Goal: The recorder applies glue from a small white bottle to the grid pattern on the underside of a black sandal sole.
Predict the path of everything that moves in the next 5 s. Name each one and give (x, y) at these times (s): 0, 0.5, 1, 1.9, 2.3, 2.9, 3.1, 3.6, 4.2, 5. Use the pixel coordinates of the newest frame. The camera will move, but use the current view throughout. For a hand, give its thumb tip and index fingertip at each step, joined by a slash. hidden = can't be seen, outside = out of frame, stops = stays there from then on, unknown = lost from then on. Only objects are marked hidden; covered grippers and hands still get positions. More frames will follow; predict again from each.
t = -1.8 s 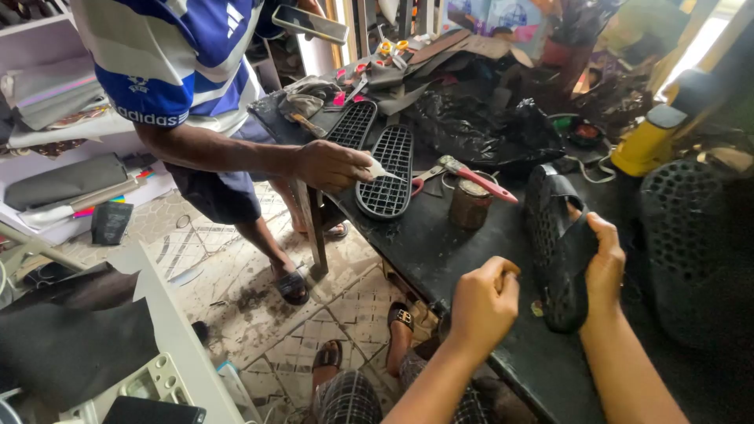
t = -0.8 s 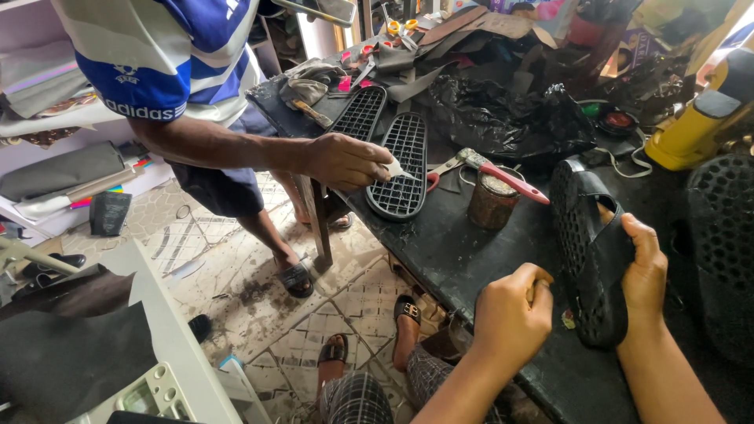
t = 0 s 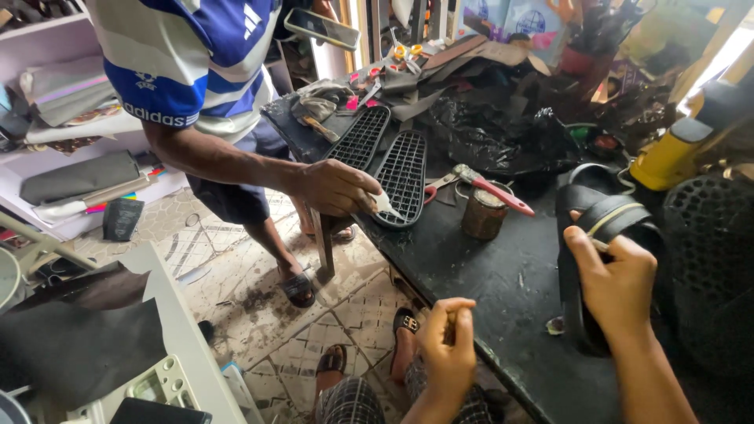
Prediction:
black grid-patterned sandal sole: (401, 177) (401, 177) (401, 177) (401, 177) (400, 194) (405, 187) (405, 185) (406, 184) (409, 183) (390, 236)
small white glue bottle: (379, 201) (379, 201) (379, 201) (448, 205) (486, 221) (492, 241) (488, 244) (486, 243) (488, 242) (500, 242)
black sandal with crossed straps: (601, 253) (598, 270) (587, 279) (617, 307) stops
left hand: (465, 310)/(472, 304) (462, 306)/(465, 298) (415, 255)/(363, 237) (394, 230)/(353, 214) (384, 205)/(381, 217) (375, 211)/(387, 214) (375, 211)/(385, 209) (374, 212)/(384, 209) (382, 207)/(387, 204) (354, 244)/(353, 238)
right hand: (570, 231)/(575, 225) (550, 251)/(576, 265) (533, 266)/(568, 283) (433, 215)/(439, 197) (484, 226)/(476, 213) (482, 252)/(483, 244) (477, 254)/(478, 243) (474, 254)/(477, 243) (477, 253)/(480, 242) (496, 257)/(499, 245)

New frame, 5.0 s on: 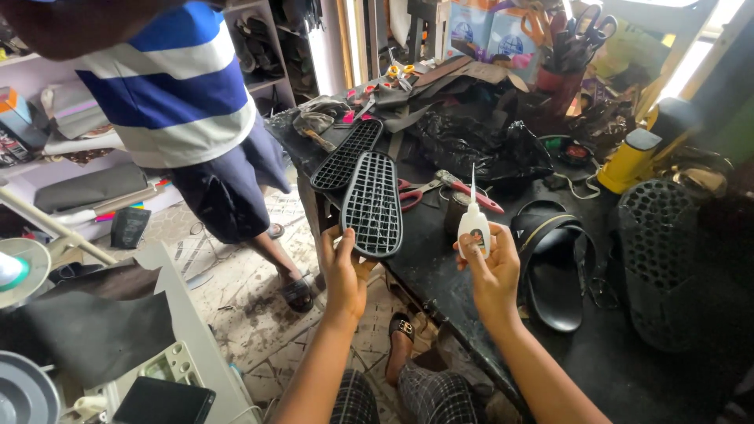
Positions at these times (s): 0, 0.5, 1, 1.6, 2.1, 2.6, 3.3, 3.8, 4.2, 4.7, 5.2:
black grid-patterned sandal sole: (372, 204) (354, 289) outside outside outside outside outside outside outside stops
small white glue bottle: (474, 231) (435, 257) (443, 302) (514, 310) (520, 300) (509, 300) (504, 302) (497, 298) (493, 291) (488, 289) (487, 290)
left hand: (349, 231)/(348, 227) (355, 308)/(350, 292) (326, 315)/(384, 294) (351, 338)/(432, 326) (383, 353)/(451, 340) (385, 356)/(453, 345) (392, 359)/(459, 350) (393, 359)/(459, 351) (394, 359)/(456, 345) stops
right hand: (465, 237)/(469, 230) (434, 263)/(427, 256) (444, 308)/(432, 294) (506, 311)/(505, 311) (514, 297)/(509, 302) (498, 298)/(498, 296) (486, 301)/(489, 297) (479, 301)/(483, 295) (473, 295)/(478, 289) (466, 294)/(472, 290) (465, 294)/(471, 290)

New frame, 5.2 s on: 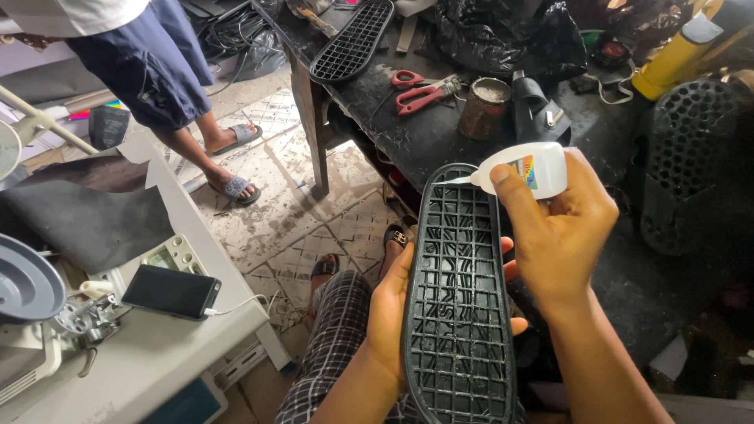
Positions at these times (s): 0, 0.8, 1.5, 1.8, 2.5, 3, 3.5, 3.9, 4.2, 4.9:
black grid-patterned sandal sole: (458, 294) (459, 296) (458, 297) (457, 296) (456, 296) (457, 295) (455, 290) (453, 284) (452, 282) (451, 269)
small white glue bottle: (522, 171) (516, 185) (509, 203) (502, 205) (495, 215) (490, 239) (492, 255) (494, 266) (494, 275) (496, 294)
left hand: (412, 241)/(481, 227) (416, 243)/(479, 231) (414, 240)/(464, 243) (410, 241)/(453, 246) (408, 243)/(448, 247) (410, 241)/(450, 237) (406, 236)/(445, 240) (404, 232)/(444, 235) (403, 223)/(466, 221) (405, 215)/(477, 198)
right hand: (503, 169)/(509, 166) (495, 183)/(504, 181) (482, 194)/(506, 185) (475, 198)/(495, 187) (469, 209)/(490, 195) (460, 232)/(484, 215) (460, 247)/(484, 229) (461, 257)/(484, 235) (461, 265)/(487, 244) (463, 285)/(488, 258)

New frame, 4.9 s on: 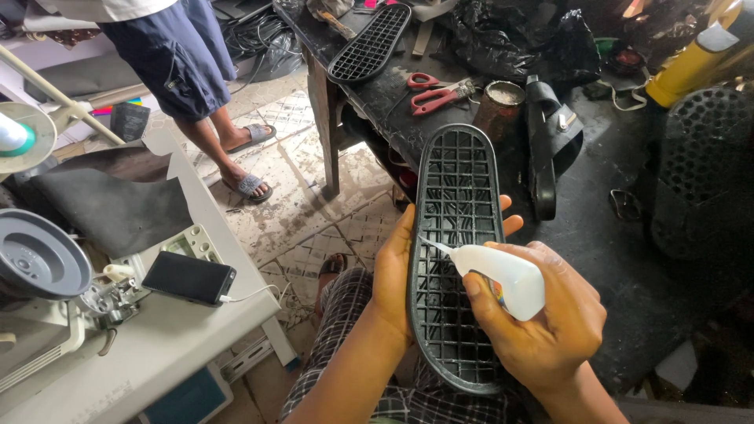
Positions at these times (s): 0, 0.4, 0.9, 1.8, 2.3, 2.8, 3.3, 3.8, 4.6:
black grid-patterned sandal sole: (458, 258) (456, 246) (453, 232) (451, 221) (450, 217) (448, 212) (447, 211) (447, 208) (442, 198)
small white glue bottle: (501, 277) (501, 291) (498, 304) (501, 286) (494, 297) (502, 318) (503, 322) (510, 320) (518, 319)
left hand: (415, 206)/(484, 190) (410, 193)/(479, 175) (404, 181)/(471, 163) (405, 174)/(472, 154) (401, 174)/(469, 152) (400, 167)/(470, 149) (399, 166)/(469, 144) (398, 165)/(470, 143) (392, 158)/(466, 138)
right hand: (469, 268)/(494, 243) (467, 282)/(492, 257) (466, 292)/(494, 265) (471, 274)/(497, 248) (463, 285)/(491, 258) (472, 306)/(493, 279) (470, 315)/(493, 284) (481, 313)/(502, 282) (490, 327)/(504, 290)

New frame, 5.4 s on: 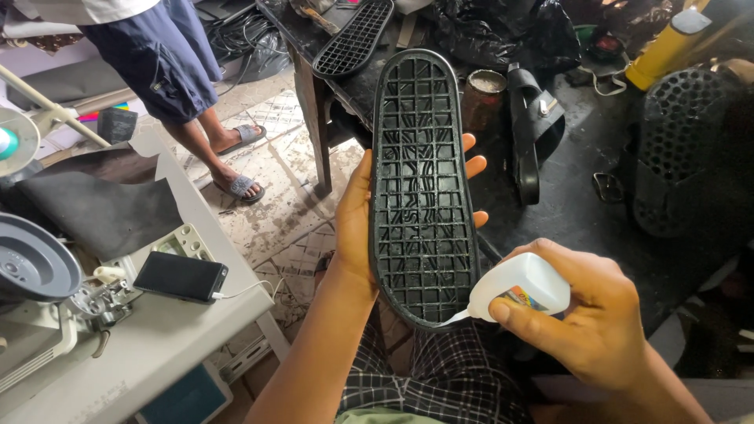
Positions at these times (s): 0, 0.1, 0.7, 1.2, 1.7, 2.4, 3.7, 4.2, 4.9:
black grid-patterned sandal sole: (422, 188) (423, 189) (422, 191) (423, 192) (423, 191) (426, 198) (428, 204) (428, 211) (429, 222)
small white glue bottle: (521, 289) (522, 287) (515, 265) (517, 263) (517, 261) (522, 241) (493, 224) (489, 204) (480, 174)
left hand: (371, 152)/(440, 127) (373, 152)/(441, 127) (372, 154)/(441, 130) (373, 154)/(442, 130) (372, 153)/(443, 130) (380, 155)/(449, 142) (388, 155)/(457, 150) (388, 159)/(434, 167) (391, 168)/(459, 171)
right hand: (499, 310)/(505, 285) (502, 309)/(509, 284) (495, 287)/(497, 271) (498, 286)/(500, 272) (501, 286)/(501, 266) (504, 257)/(502, 242) (480, 245)/(473, 229) (476, 226)/(481, 217) (468, 198)/(474, 184)

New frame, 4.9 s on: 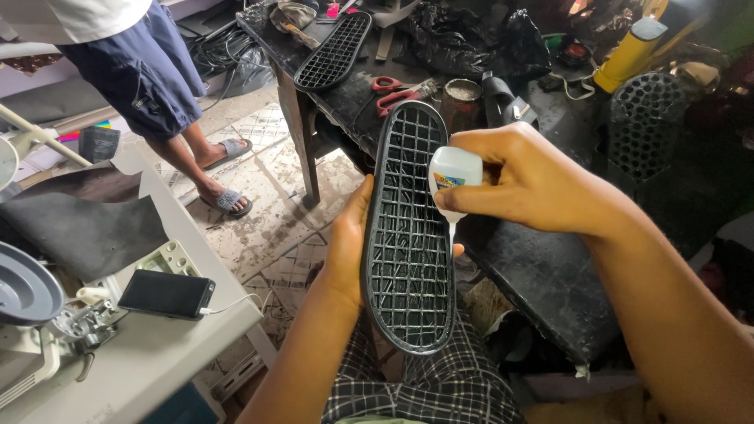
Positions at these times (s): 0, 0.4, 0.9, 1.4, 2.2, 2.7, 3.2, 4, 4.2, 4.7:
black grid-patterned sandal sole: (410, 226) (409, 229) (408, 236) (409, 244) (409, 254) (411, 256) stops
small white glue bottle: (455, 179) (453, 166) (450, 153) (453, 134) (454, 118) (455, 107) (455, 98) (454, 87) (451, 84) (443, 83)
left hand: (371, 177)/(436, 177) (372, 177)/(435, 176) (374, 181)/(435, 174) (374, 189)/(438, 183) (377, 196)/(440, 189) (379, 202)/(444, 195) (380, 203)/(445, 199) stops
right hand: (444, 202)/(449, 188) (440, 187)/(451, 179) (438, 176)/(448, 163) (440, 157)/(452, 145) (441, 141)/(447, 124) (439, 134)/(451, 118) (442, 125)/(449, 105) (440, 112)/(455, 84) (439, 109)/(460, 83) (429, 109)/(456, 83)

